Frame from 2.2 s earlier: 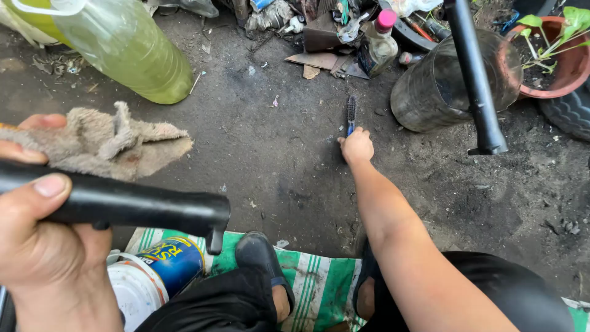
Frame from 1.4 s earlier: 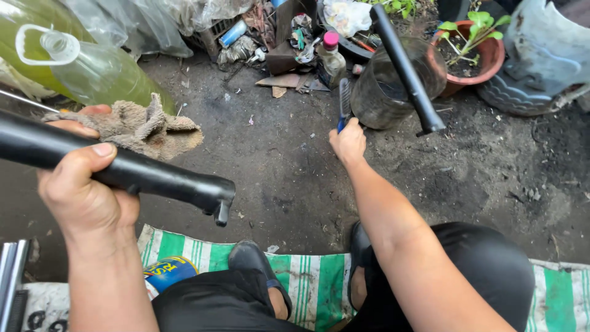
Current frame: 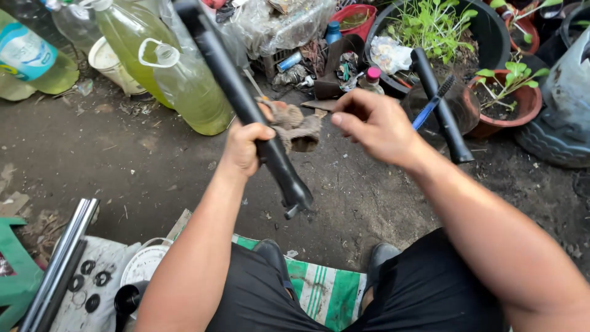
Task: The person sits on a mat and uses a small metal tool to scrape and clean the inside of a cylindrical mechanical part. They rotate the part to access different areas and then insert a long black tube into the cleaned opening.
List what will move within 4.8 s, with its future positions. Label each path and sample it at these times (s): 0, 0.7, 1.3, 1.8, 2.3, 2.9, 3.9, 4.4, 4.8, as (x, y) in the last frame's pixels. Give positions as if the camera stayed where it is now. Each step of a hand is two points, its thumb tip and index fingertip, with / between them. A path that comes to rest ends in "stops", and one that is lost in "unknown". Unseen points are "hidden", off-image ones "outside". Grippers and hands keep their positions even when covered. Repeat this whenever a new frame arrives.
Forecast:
black fork tube: (243, 106) (315, 122) (247, 137) (253, 141) (289, 149) (319, 170) (338, 174) (327, 167) (342, 148)
dirty gray rag: (295, 127) (351, 132) (374, 173) (356, 201) (358, 201) hidden (358, 218) (338, 218) (353, 192)
metal pick with orange handle: (257, 89) (372, 85) (349, 124) (337, 157) (340, 155) (328, 126) (327, 144) (314, 133) (338, 111)
left hand: (276, 134)/(276, 111) (328, 146)/(332, 134) (243, 119)/(242, 124) (241, 125)/(241, 138) (272, 131)/(275, 133) (309, 145)/(313, 160) (352, 179)/(332, 150) (353, 183)/(325, 152) (366, 159)/(346, 129)
right hand: (336, 116)/(334, 109) (361, 100)/(354, 99) (365, 152)/(362, 136) (349, 176)/(346, 165) (353, 169)/(347, 162) (319, 204)/(326, 138) (325, 185)/(333, 179) (326, 177)/(330, 174) (338, 155)/(340, 146)

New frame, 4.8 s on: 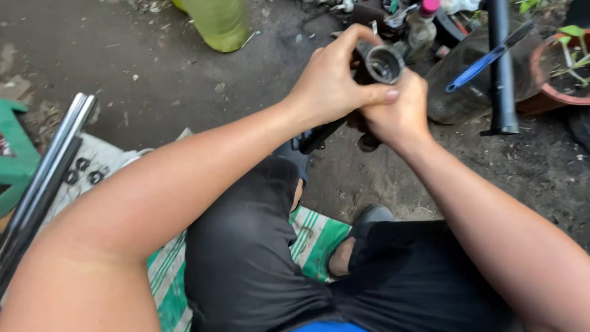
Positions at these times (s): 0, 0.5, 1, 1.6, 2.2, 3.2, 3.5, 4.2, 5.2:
black fork tube: (367, 78) (334, 98) (353, 86) (363, 90) (359, 95) (360, 89) (359, 87) (361, 84) (361, 91)
dirty gray rag: (366, 136) (336, 139) (414, 136) (429, 130) (450, 129) (453, 118) (448, 114) (452, 108) (456, 95)
metal pick with orange handle: (374, 29) (342, 68) (396, 94) (404, 107) (390, 99) (381, 90) (378, 86) stops
left hand: (394, 95)/(379, 51) (350, 114)/(341, 78) (366, 106)/(364, 76) (378, 108)/(370, 94) (371, 114)/(368, 97) (376, 105)/(365, 98) (374, 103)/(362, 98) (377, 97)/(361, 95) (375, 105)/(361, 101)
right hand: (360, 88)/(365, 78) (322, 108)/(328, 94) (407, 113)/(399, 103) (415, 121)/(407, 108) (399, 112)/(396, 100) (398, 106)/(392, 97) (393, 101)/(388, 92) stops

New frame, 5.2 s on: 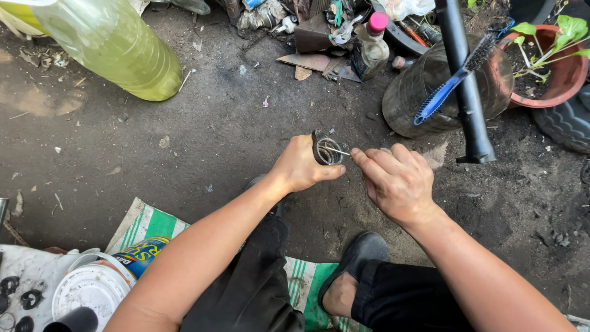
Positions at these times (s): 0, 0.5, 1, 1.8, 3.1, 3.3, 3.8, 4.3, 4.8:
dirty gray rag: (435, 157) (438, 164) (447, 171) (444, 174) (373, 207) (382, 216) (430, 176) (375, 214) (376, 214)
metal pick with orange handle: (342, 152) (344, 156) (352, 161) (350, 159) (349, 154) (352, 156) (347, 156) (351, 157) (353, 155)
left hand: (345, 169)/(328, 162) (347, 174)/(331, 165) (344, 172)/(331, 164) (341, 172)/(329, 163) (339, 171)/(326, 163) (340, 172)/(327, 163) (334, 177)/(329, 164) (340, 180)/(332, 167) (339, 179)/(330, 168)
right hand: (366, 162)/(355, 154) (368, 168)/(358, 158) (376, 172)/(364, 163) (373, 172)/(363, 164) (362, 164)/(359, 160) (368, 172)/(365, 166) (363, 169)/(359, 165) (365, 172)/(360, 160) (366, 169)/(362, 159)

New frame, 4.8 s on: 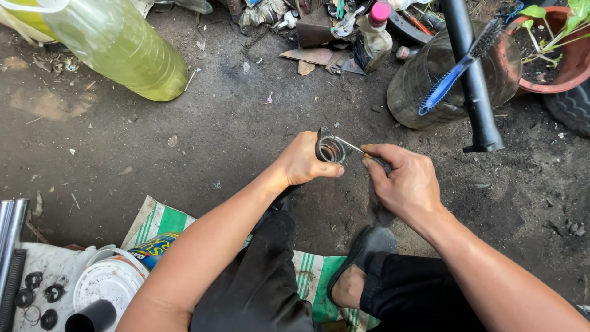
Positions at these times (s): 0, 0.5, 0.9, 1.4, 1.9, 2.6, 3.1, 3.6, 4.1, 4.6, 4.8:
black fork tube: (328, 151) (326, 153) (324, 146) (328, 145) (327, 143) (327, 144) (318, 142) (325, 144) (327, 148) stops
dirty gray rag: (379, 205) (378, 204) (384, 203) (386, 205) (390, 204) (385, 200) (400, 197) (391, 202) (385, 202) (384, 203) (393, 208)
metal pick with orange handle: (355, 148) (351, 148) (356, 143) (358, 142) (359, 140) (355, 136) (373, 135) (358, 141) (354, 142) (354, 142) (358, 144)
left hand: (342, 171)/(333, 161) (338, 173)/(335, 161) (343, 161)/(332, 143) (345, 159)/(335, 141) (346, 157)/(335, 138) (345, 159)/(335, 142) (337, 158)/(326, 141) (348, 166)/(332, 141) (350, 172)/(334, 148) (349, 176)/(333, 155) (351, 177)/(334, 156)
right hand: (368, 161)/(364, 151) (365, 161)/(360, 150) (369, 158)/(365, 147) (372, 157)/(366, 146) (375, 155)/(370, 144) (370, 150)/(365, 140) (388, 152)/(384, 140) (374, 156)/(368, 145) (370, 155)/(364, 145) (371, 155)/(365, 146) (373, 158)/(370, 148)

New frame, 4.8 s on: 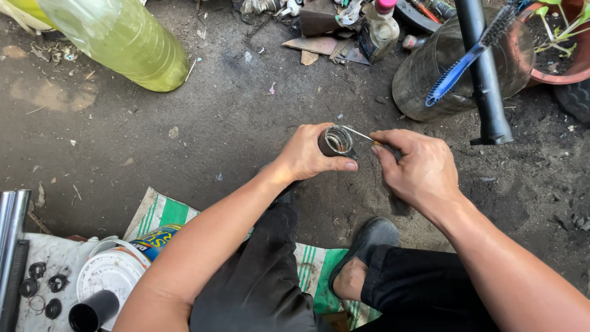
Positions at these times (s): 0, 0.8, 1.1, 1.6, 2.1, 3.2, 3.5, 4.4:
dirty gray rag: (398, 201) (400, 202) (394, 198) (390, 200) (384, 194) (446, 146) (462, 145) (454, 145)
metal pick with orange handle: (363, 136) (362, 138) (358, 136) (355, 134) (350, 132) (353, 134) (357, 138) (351, 137)
left hand: (355, 169)/(338, 148) (351, 171)/(338, 149) (345, 175)/(342, 149) (341, 165)/(338, 141) (337, 158)/(335, 143) (355, 161)/(342, 131) (351, 159)/(338, 130) (355, 163)/(343, 136)
right hand: (379, 150)/(375, 140) (381, 151)/(376, 142) (376, 148)/(369, 140) (373, 149)/(368, 139) (366, 145)/(360, 135) (374, 142)/(364, 138) (381, 146)/(373, 140) (375, 140)/(366, 139)

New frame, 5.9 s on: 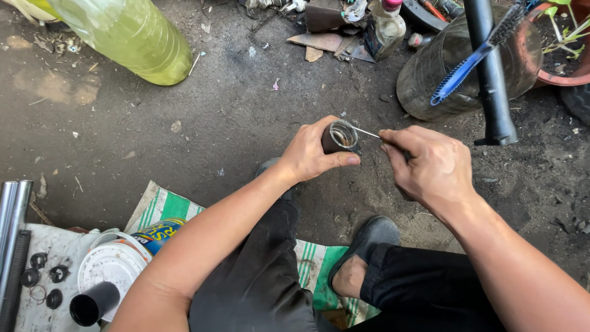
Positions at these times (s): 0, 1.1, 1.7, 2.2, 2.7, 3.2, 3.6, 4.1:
dirty gray rag: (404, 189) (470, 159) (464, 151) (473, 153) (460, 150) (468, 160) (464, 157) (385, 189)
metal pick with orange handle: (370, 134) (369, 139) (362, 133) (360, 137) (355, 137) (361, 142) (357, 142) (359, 136)
right hand: (388, 144)/(384, 141) (390, 153)/(382, 149) (389, 146)/(373, 137) (391, 154)/(375, 141) (384, 152)/(370, 140) (389, 154)/(376, 147) (386, 152)/(373, 146) (381, 148)/(368, 142)

